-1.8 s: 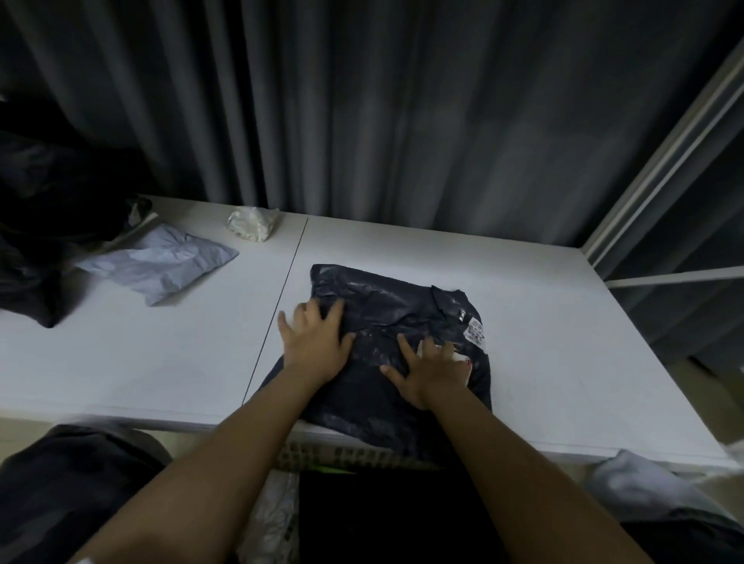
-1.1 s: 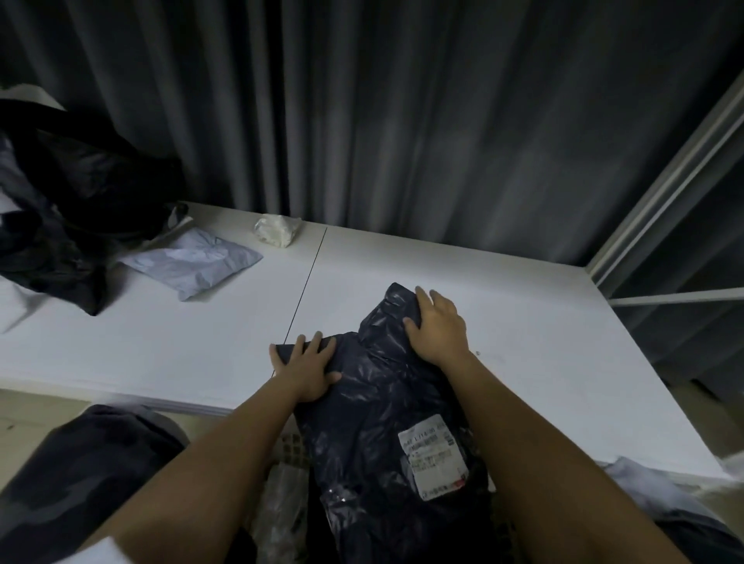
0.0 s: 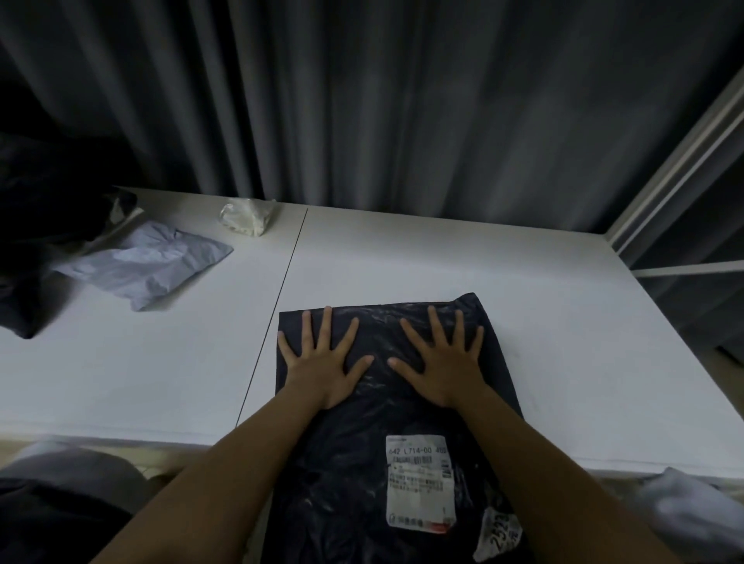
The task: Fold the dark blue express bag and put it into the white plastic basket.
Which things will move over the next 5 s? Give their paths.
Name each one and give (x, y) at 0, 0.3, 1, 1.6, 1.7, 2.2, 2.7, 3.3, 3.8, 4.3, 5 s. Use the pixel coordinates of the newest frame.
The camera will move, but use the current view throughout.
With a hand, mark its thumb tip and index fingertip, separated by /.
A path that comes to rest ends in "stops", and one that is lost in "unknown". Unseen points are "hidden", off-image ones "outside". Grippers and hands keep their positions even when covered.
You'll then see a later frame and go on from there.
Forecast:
dark blue express bag: (389, 430) (390, 426) (388, 424) (401, 364) (401, 354) (399, 351) (400, 355) (400, 368) (403, 397) (400, 381) (394, 388)
left hand: (372, 357)/(356, 315) (372, 354)/(357, 314) (373, 348)/(356, 309) (390, 327)/(371, 293) (391, 351)/(375, 312) (387, 363)/(371, 320) (382, 361)/(364, 318) (381, 394)/(360, 349) (401, 345)/(384, 298) (403, 340)/(390, 297) (391, 337)/(366, 297)
right hand: (390, 359)/(402, 316) (395, 358)/(414, 312) (399, 349)/(430, 299) (382, 378)/(402, 327) (383, 369)/(403, 320) (395, 378)/(421, 334) (402, 382)/(426, 335) (409, 421)/(428, 367) (400, 347)/(424, 303) (398, 335)/(416, 295) (419, 439)/(418, 379)

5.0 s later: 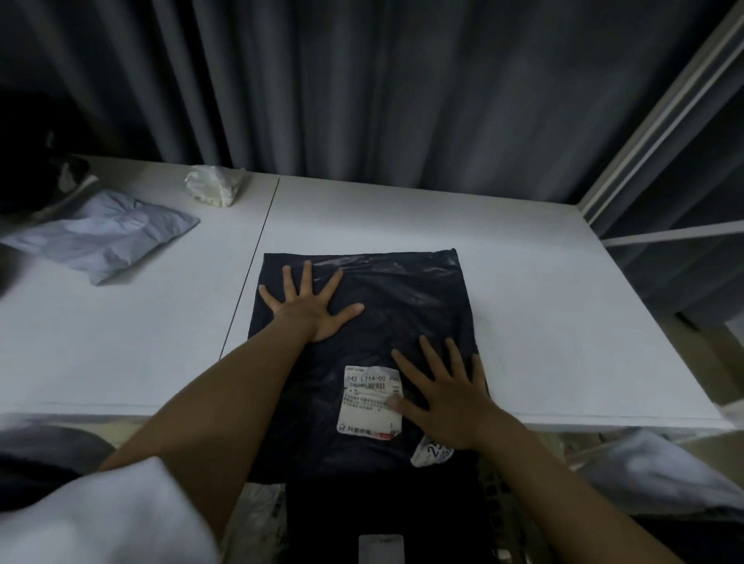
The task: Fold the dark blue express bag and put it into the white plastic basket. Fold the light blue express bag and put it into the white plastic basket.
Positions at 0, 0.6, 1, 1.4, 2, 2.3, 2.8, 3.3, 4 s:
dark blue express bag: (366, 355) (348, 404) (371, 492) (384, 552) (384, 546) (383, 551) (384, 553) (368, 531) (368, 531)
left hand: (365, 307)/(340, 268) (261, 366)/(242, 319) (263, 482)/(287, 452) (292, 534)/(299, 494) outside/(356, 486) outside/(363, 487) (347, 555)/(359, 488) (302, 472)/(293, 461) outside
right hand: (391, 404)/(392, 347) (442, 398)/(449, 358) (446, 538)/(444, 456) outside/(445, 499) outside/(393, 495) outside/(396, 500) outside/(399, 503) (341, 482)/(357, 471) (7, 334)/(50, 317)

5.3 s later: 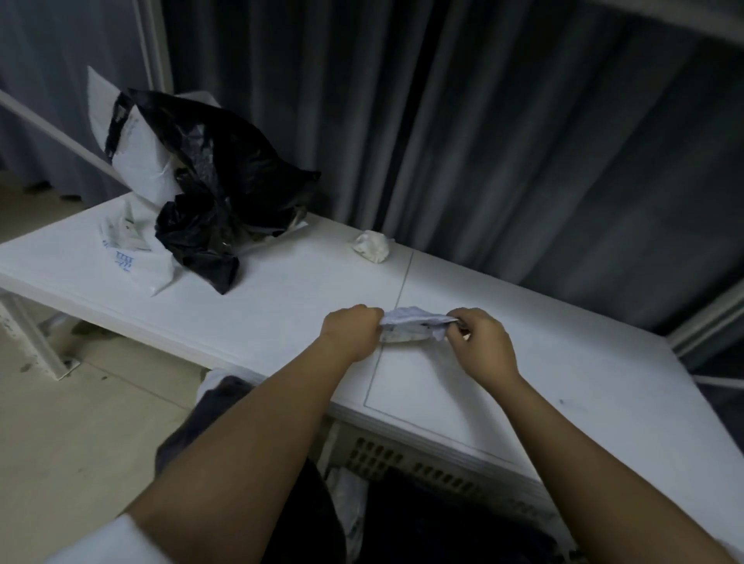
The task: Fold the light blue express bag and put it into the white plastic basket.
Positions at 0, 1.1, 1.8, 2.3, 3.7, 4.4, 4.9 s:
light blue express bag: (413, 323) (486, 380) (491, 411) (483, 407) stops
left hand: (373, 327)/(375, 317) (445, 402)/(460, 371) (470, 380)/(449, 344) (483, 397)/(478, 365) (489, 405)/(478, 370) (477, 396)/(470, 363) (478, 413)/(468, 379)
right hand: (451, 325)/(443, 328) (522, 401)/(513, 388) (524, 396)/(535, 377) (493, 401)/(491, 375) (483, 399)/(491, 370) (486, 413)/(484, 383) (483, 413)/(482, 383)

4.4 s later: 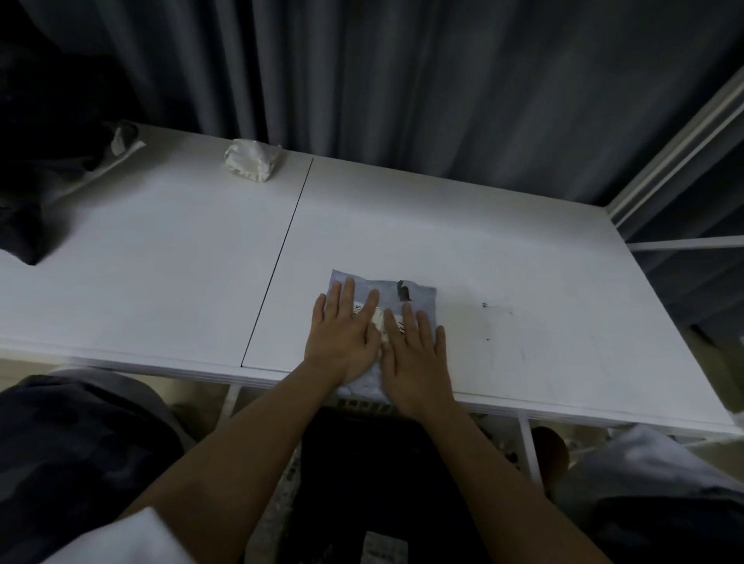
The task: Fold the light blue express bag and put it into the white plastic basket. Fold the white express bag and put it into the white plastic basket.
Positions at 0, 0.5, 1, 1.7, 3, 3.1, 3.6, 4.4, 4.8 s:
light blue express bag: (380, 335) (378, 333) (388, 364) (437, 559) hidden hidden hidden (422, 526) (422, 526)
small white express bag: (252, 159) (252, 159) (252, 159) (252, 159) (252, 159) (245, 160) (265, 205) (347, 284) (375, 311)
left hand: (378, 323)/(374, 285) (377, 344)/(372, 303) (374, 367)/(373, 326) (395, 469)/(406, 448) (218, 207)/(214, 188) (215, 202)/(208, 177) (246, 209)/(244, 176) (302, 240)/(314, 243) (353, 272)/(344, 258)
right hand: (385, 343)/(390, 305) (383, 343)/(388, 305) (415, 363)/(452, 326) (453, 492)/(459, 452) (250, 189)/(252, 148) (254, 180)/(245, 128) (259, 202)/(253, 177) (364, 277)/(361, 262) (388, 311)/(386, 302)

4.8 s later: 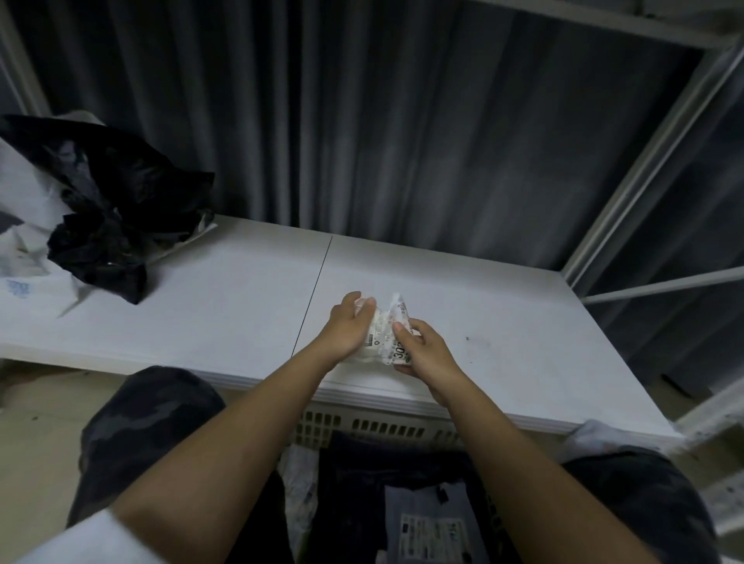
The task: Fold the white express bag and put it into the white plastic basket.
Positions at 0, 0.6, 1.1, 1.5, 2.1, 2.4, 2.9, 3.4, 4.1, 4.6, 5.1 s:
small white express bag: (385, 331) (387, 356) (382, 359) (380, 352) (379, 352) (380, 351) (380, 353) (383, 353) (381, 351) (392, 366) (392, 366)
left hand: (372, 298)/(363, 294) (379, 340)/(380, 323) (382, 355)/(378, 335) (383, 352)/(375, 335) (380, 359)/(373, 333) (381, 359)/(374, 334) (380, 359)/(374, 334) (380, 356)/(369, 330) (367, 369)/(359, 359) (345, 342)/(345, 328) (123, 281)/(125, 280)
right hand: (395, 322)/(393, 321) (398, 345)/(402, 324) (390, 359)/(392, 338) (385, 359)/(385, 335) (384, 363)/(387, 337) (384, 359)/(386, 337) (383, 363)/(384, 337) (387, 358)/(394, 339) (371, 355)/(377, 331) (348, 332)/(350, 323) (179, 281)/(172, 277)

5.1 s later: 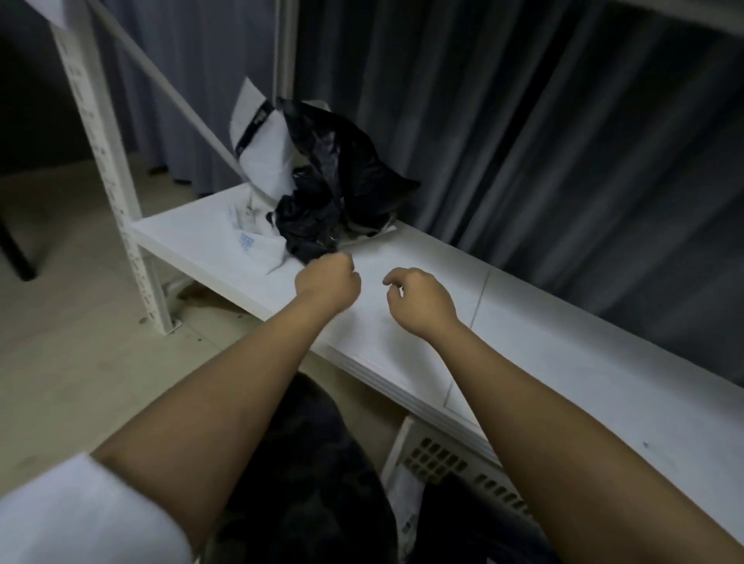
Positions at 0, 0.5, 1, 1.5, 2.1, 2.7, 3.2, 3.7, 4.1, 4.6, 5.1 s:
white express bag with blue print: (258, 236) (249, 227) (235, 248) (353, 284) (572, 350) (556, 411) (551, 400) (547, 423) (547, 431) (537, 423) (535, 427)
left hand: (349, 270)/(345, 267) (281, 251)/(262, 224) (281, 259)/(276, 253) (403, 267)/(392, 260) (582, 313)/(576, 298) (548, 375)/(530, 364) (546, 366)/(535, 355) (563, 390)/(549, 366) (556, 406)/(547, 387) (553, 411)/(542, 386) (566, 426)/(551, 394)
right hand: (394, 285)/(384, 277) (297, 250)/(292, 252) (312, 271)/(304, 272) (399, 294)/(417, 268) (643, 381)/(650, 366) (641, 453)/(643, 431) (599, 438)/(617, 403) (594, 473)/(608, 431) (597, 476)/(598, 437) (585, 433)/(575, 408) (576, 431)/(564, 409)

